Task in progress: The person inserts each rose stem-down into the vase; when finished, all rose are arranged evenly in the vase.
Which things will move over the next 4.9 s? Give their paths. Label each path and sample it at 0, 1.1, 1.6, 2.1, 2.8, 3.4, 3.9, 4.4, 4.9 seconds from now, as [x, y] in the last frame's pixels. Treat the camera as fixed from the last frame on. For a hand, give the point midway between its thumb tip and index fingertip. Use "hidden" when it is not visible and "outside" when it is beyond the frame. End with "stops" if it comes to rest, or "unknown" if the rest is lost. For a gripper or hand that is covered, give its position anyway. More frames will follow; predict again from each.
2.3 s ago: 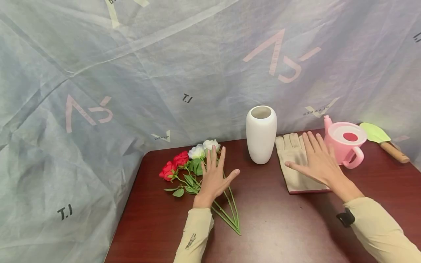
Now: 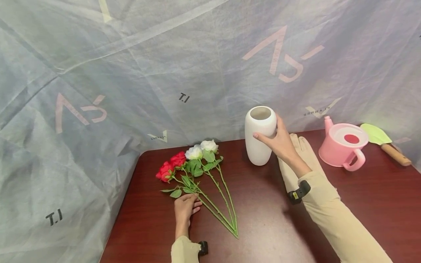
red rose with leafy stem: [182, 185] [173, 188] [171, 182] [173, 178] [173, 166] [173, 158] [175, 149] [177, 138] [181, 126]
left hand: [199, 194] [186, 196] [187, 190] [192, 182] [192, 164] [190, 153] [190, 143] [195, 131] [203, 121]

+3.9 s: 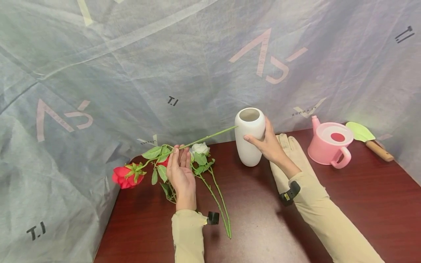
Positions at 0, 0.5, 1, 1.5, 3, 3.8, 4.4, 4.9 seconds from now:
red rose with leafy stem: [164, 153] [165, 142] [170, 129] [174, 120] [194, 104] [202, 98] [212, 92] [217, 91]
left hand: [179, 146] [184, 134] [192, 124] [197, 116] [223, 107] [227, 106] [233, 108] [238, 108]

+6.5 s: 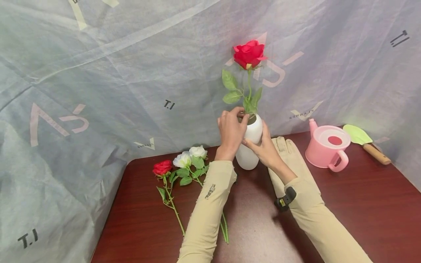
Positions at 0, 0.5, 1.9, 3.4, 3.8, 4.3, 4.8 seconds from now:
red rose with leafy stem: [249, 94] [253, 94] [239, 102] stops
left hand: [251, 112] [252, 114] [158, 189] [177, 210] [177, 207] [172, 205] [171, 202]

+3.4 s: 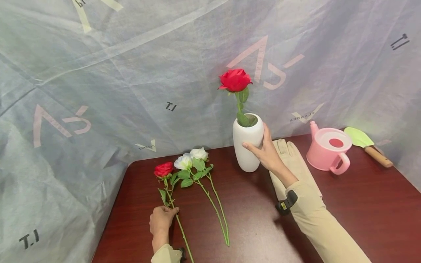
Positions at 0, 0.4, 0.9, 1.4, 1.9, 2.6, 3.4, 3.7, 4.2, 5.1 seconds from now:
red rose with leafy stem: [170, 199] [168, 199] [166, 199] [163, 197] [162, 193] [164, 180] [162, 160] [161, 153] [164, 140] [169, 120]
left hand: [178, 212] [177, 209] [173, 206] [172, 203] [173, 198] [174, 184] [175, 163] [174, 151] [180, 136] [187, 119]

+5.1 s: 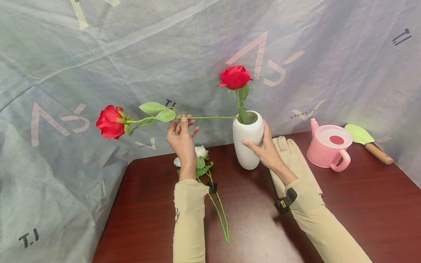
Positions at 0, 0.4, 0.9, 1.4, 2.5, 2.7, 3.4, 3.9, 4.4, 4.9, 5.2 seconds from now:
red rose with leafy stem: [168, 118] [170, 112] [184, 107] [199, 103] [225, 102] stops
left hand: [186, 116] [191, 112] [205, 109] [220, 108] [236, 117] [223, 135] [183, 186] [195, 189] [205, 183] [202, 184] [200, 184]

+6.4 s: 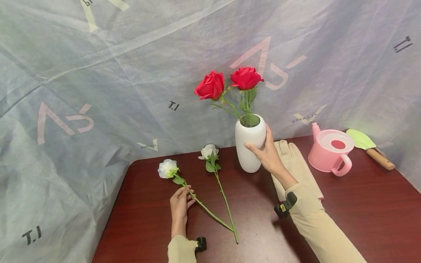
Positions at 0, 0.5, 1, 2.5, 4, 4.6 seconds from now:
white rose with leafy stem: [185, 186] [174, 184] [168, 183] [154, 174] [163, 134] [168, 128]
left hand: [191, 187] [179, 184] [174, 182] [161, 169] [169, 130] [175, 125]

